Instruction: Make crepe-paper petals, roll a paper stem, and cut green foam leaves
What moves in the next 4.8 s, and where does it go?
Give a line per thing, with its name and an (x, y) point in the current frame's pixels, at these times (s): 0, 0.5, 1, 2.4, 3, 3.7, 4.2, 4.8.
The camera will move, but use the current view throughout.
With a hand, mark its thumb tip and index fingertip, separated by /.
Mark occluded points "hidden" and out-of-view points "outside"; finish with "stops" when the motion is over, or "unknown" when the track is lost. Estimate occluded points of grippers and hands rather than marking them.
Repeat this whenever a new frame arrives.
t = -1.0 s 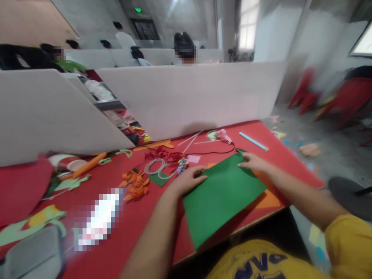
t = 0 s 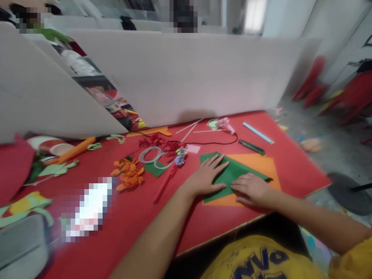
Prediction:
large green paper sheet: (235, 174) (237, 173) (234, 175) (237, 177) stops
left hand: (225, 187)/(230, 163) (232, 185)/(229, 159) (228, 184)/(229, 159) (232, 190)/(238, 168) (232, 191)/(239, 169) stops
right hand: (235, 199)/(230, 190) (239, 201)/(231, 193) (257, 190)/(249, 180) (267, 197)/(259, 180) (269, 200)/(259, 179) (276, 206)/(264, 178) (275, 203)/(264, 181) (276, 208)/(265, 183)

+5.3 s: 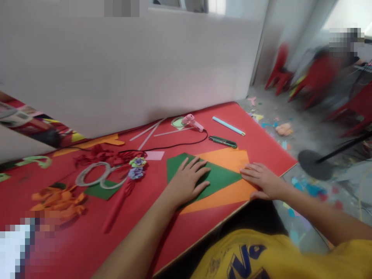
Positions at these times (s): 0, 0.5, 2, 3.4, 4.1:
large green paper sheet: (215, 176) (212, 175) (211, 179) (198, 182) (196, 170)
left hand: (208, 182)/(210, 170) (209, 183)/(204, 157) (215, 189)/(214, 162) (186, 166)/(188, 164) (187, 167)/(188, 169)
right hand: (249, 198)/(239, 176) (246, 192)/(239, 178) (218, 214)/(220, 174) (206, 161)/(205, 159) (203, 156)/(203, 141)

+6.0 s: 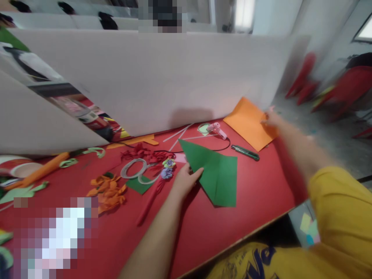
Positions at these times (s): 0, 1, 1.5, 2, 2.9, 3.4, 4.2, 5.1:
large green paper sheet: (215, 172) (219, 176) (234, 187) (234, 185) (234, 190) (235, 192) stops
green utility knife: (246, 153) (246, 153) (246, 153) (245, 150) (235, 169) (229, 170) stops
left hand: (207, 168)/(202, 164) (208, 168)/(206, 162) (223, 195)/(226, 192) (226, 194)/(229, 180) (224, 184)/(218, 166) (222, 184)/(216, 164) (224, 186)/(219, 165) (224, 186)/(220, 165)

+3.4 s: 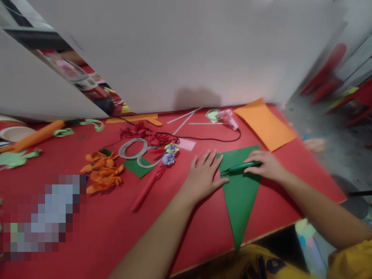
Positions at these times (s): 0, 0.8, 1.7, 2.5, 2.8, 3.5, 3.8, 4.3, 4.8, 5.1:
green utility knife: (242, 167) (242, 167) (242, 169) (243, 168) (246, 167) (253, 164) (257, 164) (267, 161) (277, 158) (287, 156)
right hand: (244, 171)/(243, 164) (243, 173)/(241, 166) (243, 172)/(242, 165) (244, 171)/(241, 164) (246, 170)/(244, 164) (255, 166)/(253, 161) (258, 165)/(256, 161) (268, 163)/(266, 160) (278, 160)/(275, 157) (287, 159)/(285, 157)

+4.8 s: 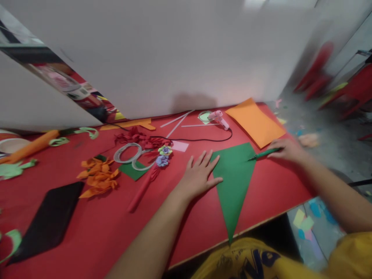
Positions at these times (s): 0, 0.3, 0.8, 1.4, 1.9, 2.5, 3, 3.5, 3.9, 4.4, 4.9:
large green paper sheet: (233, 184) (234, 185) (234, 185) (237, 196) (238, 195) (241, 200) (244, 205) (245, 205) (241, 203) (236, 201) (236, 189)
green utility knife: (266, 153) (275, 151) (279, 154) (282, 156) stops
green paper strip: hidden hidden hidden (240, 154) (241, 157) (232, 160) (216, 193) (215, 192) (216, 190) (208, 185) (193, 164)
left hand: (222, 178)/(219, 157) (221, 178)/(219, 157) (221, 179)/(219, 158) (230, 186)/(232, 164) (226, 177)/(229, 162) (231, 178)/(235, 164) (229, 177)/(233, 162) (229, 179)/(233, 162) (227, 177)/(230, 160) (214, 174)/(220, 161) (219, 171)/(223, 165)
right hand: (268, 156)/(266, 153) (276, 154)/(275, 152) (283, 153)/(280, 150) (236, 218)/(227, 182) (236, 212)/(231, 177) (241, 199)/(235, 171) (242, 206)/(232, 179) (243, 210)/(230, 178) unknown

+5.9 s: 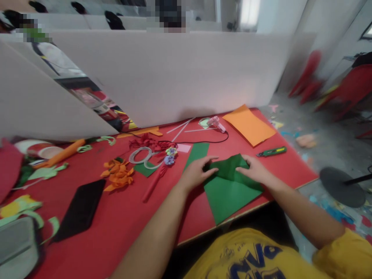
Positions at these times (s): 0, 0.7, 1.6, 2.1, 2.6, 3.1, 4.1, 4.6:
large green paper sheet: (230, 188) (231, 169) (214, 153) (214, 154) (213, 147) (213, 146) (214, 152) (213, 153)
right hand: (236, 170)/(235, 161) (242, 157)/(241, 152) (226, 149)/(225, 144) (227, 152)/(225, 146) (228, 154)/(225, 147) (231, 143)/(230, 137) (228, 143)/(230, 146) (228, 144)/(229, 148)

